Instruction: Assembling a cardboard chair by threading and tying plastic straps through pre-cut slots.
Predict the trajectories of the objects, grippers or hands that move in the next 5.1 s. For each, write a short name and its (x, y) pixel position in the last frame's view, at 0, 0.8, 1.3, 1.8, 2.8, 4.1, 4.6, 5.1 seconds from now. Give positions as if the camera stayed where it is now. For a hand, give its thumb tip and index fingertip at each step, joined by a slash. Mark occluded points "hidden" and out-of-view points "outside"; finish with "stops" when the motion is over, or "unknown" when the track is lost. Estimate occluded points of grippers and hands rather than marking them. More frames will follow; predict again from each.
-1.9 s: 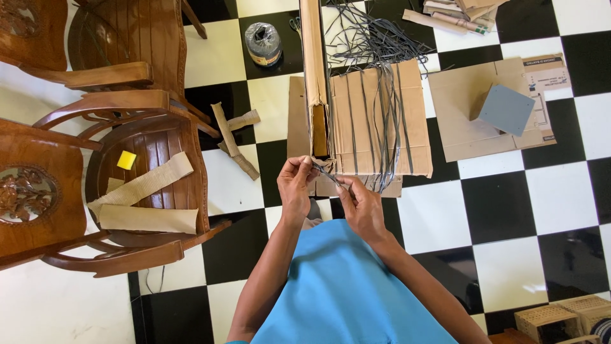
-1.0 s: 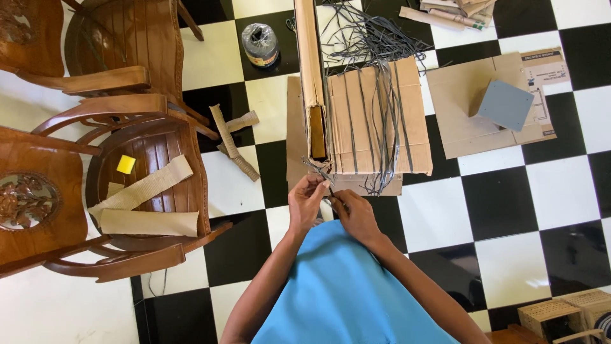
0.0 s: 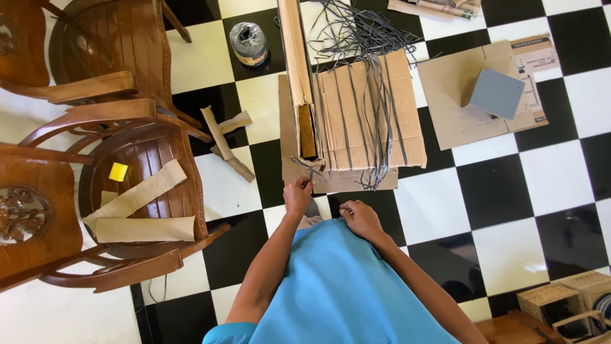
dark gray plastic strap: (311, 168) (312, 179) (290, 80) (312, 62) stops
dark gray plastic strap: hidden hidden hidden (389, 106) (395, 97) (366, 75) outside outside
left hand: (313, 182)/(309, 183) (314, 206)/(311, 201) (297, 225)/(294, 224) (339, 214)/(338, 212) (361, 161)/(370, 138) (332, 116)/(335, 131) outside outside
right hand: (343, 213)/(340, 209) (348, 218)/(345, 215) (375, 193)/(371, 190) (382, 148)/(384, 146) (374, 156)/(366, 146) (378, 84)/(376, 96) outside/(333, 6) outside

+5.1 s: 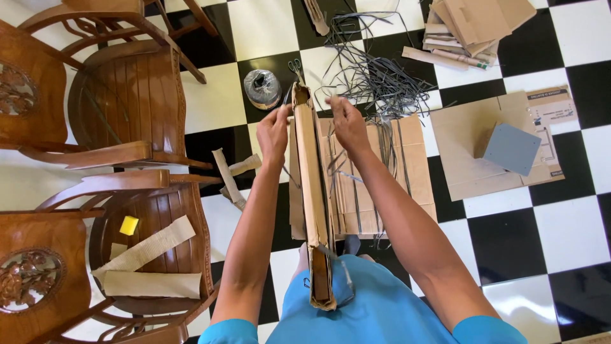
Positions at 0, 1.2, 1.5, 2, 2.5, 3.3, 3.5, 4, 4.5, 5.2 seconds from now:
dark gray plastic strap: (318, 98) (340, 194) (341, 220) (339, 273) (333, 267) (336, 274) (336, 272) (336, 270) (333, 276) (332, 282)
left hand: (286, 105)/(293, 107) (304, 232)/(311, 226) (313, 251)/(312, 243) (315, 279)/(320, 274) (332, 278)/(336, 278) (334, 273)/(340, 276) (335, 273)/(340, 275) (334, 273)/(339, 267) (334, 282)/(333, 273) (326, 286)/(332, 294)
right hand: (332, 97)/(323, 102) (349, 239)/(337, 249) (341, 272)/(341, 277) (336, 289)/(340, 298) (332, 273)/(338, 275) (340, 299)/(341, 299) (339, 298)/(340, 298) (337, 291)/(341, 285) (342, 293)/(338, 288) (338, 292)/(333, 289)

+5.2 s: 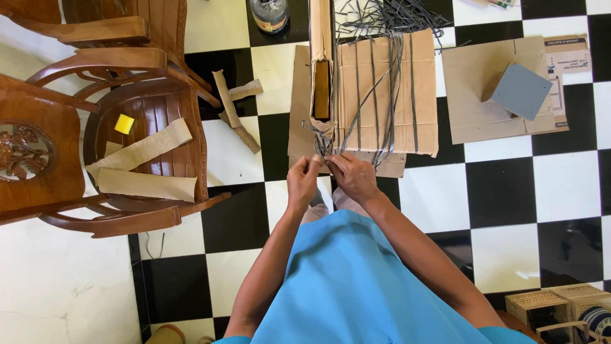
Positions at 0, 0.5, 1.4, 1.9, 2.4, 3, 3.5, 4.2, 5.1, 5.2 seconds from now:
dark gray plastic strap: (324, 153) (323, 152) (320, 154) (322, 141) (325, 135) (325, 136) (327, 143) (328, 148) stops
left hand: (318, 158)/(322, 168) (316, 152)/(317, 158) (316, 162)/(312, 162) (297, 141)/(293, 145) (280, 122)/(291, 133) (279, 103)/(292, 119) (275, 125)/(288, 132) (333, 166)/(334, 176) (331, 155)/(330, 148) (331, 156)/(335, 147)
right hand: (328, 162)/(324, 159) (327, 158)/(330, 163) (326, 160)/(327, 159) (342, 139)/(342, 140) (342, 144)/(346, 150) (354, 116)/(356, 130) (343, 127)/(348, 149) (329, 153)/(328, 151) (334, 149)/(334, 144) (334, 149)/(335, 144)

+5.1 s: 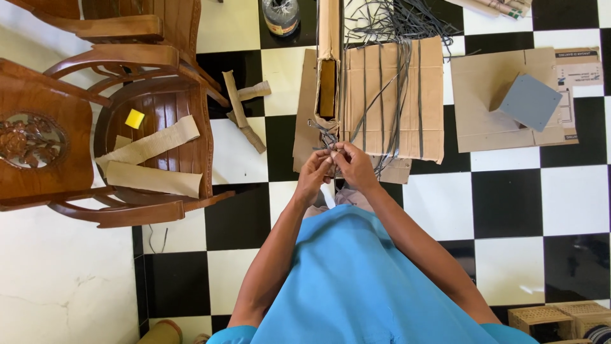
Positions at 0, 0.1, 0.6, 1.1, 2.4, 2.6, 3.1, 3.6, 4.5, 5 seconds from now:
left hand: (331, 159)/(331, 152) (331, 160)/(336, 152) (322, 154)/(328, 159) (328, 142)/(330, 143) (320, 138)/(321, 138) (317, 129)/(315, 132) (314, 128)/(315, 129) (315, 133)/(316, 133) (316, 135)/(313, 134) (320, 140)/(318, 139)
right hand: (333, 153)/(334, 148) (334, 154)/(335, 149) (337, 153)/(336, 153) (334, 150)/(336, 152) (337, 154)/(339, 152) (342, 157)/(343, 156) (343, 162)/(343, 161) (337, 159)/(336, 157) (339, 143)/(336, 143) (339, 154)/(341, 155)

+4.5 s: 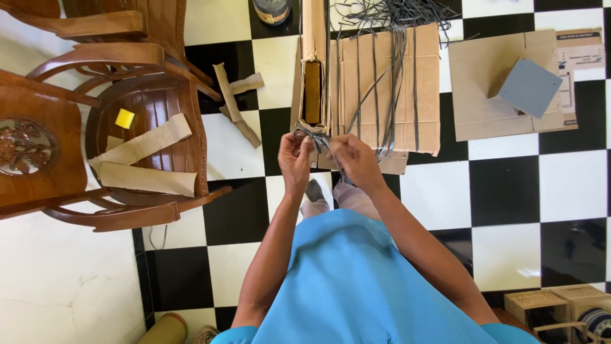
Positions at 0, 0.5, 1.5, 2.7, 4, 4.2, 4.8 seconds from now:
dark gray plastic strap: (320, 142) (323, 143) (323, 151) (321, 152) (323, 64) (323, 47) (329, 41)
left hand: (309, 137)/(305, 136) (314, 140)/(311, 139) (325, 160)/(319, 159) (318, 160)/(316, 159) (320, 169)/(321, 172) (326, 176)/(323, 177) (342, 167)/(340, 170)
right hand: (331, 145)/(328, 145) (334, 154)/(335, 155) (344, 196)/(343, 192) (325, 168)/(332, 181) (361, 166)/(361, 162) (372, 150)/(373, 145) (397, 96)/(401, 91)

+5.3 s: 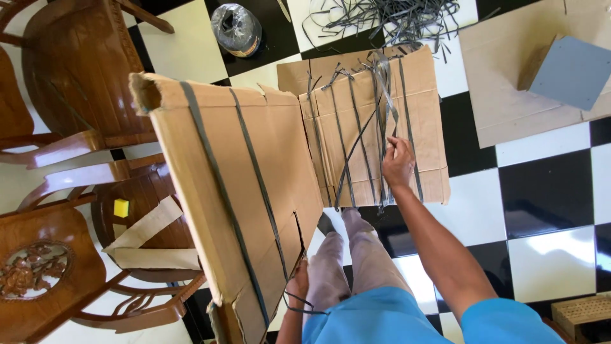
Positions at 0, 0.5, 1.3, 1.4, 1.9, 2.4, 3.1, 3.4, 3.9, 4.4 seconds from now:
dark gray plastic strap: (390, 110) (397, 120) (181, 141) (165, 133) (234, 99) (278, 128) (291, 206) (305, 227) (318, 251) (319, 292)
left hand: (304, 261)/(305, 261) (271, 248)/(273, 244) (145, 143)/(137, 102) (157, 135)/(185, 117) (148, 127)/(158, 131) (213, 185)/(226, 184) (272, 259)/(268, 247) (293, 281)/(284, 264) (293, 294)/(294, 288) (307, 304)/(303, 297)
right hand: (392, 146)/(389, 139) (401, 144)/(402, 141) (176, 143)/(183, 135) (170, 138)/(166, 138) (324, 67)/(330, 70) (300, 156)/(297, 151) (307, 272)/(298, 259) (323, 301)/(313, 290) (332, 307)/(326, 293) (326, 300)/(318, 282)

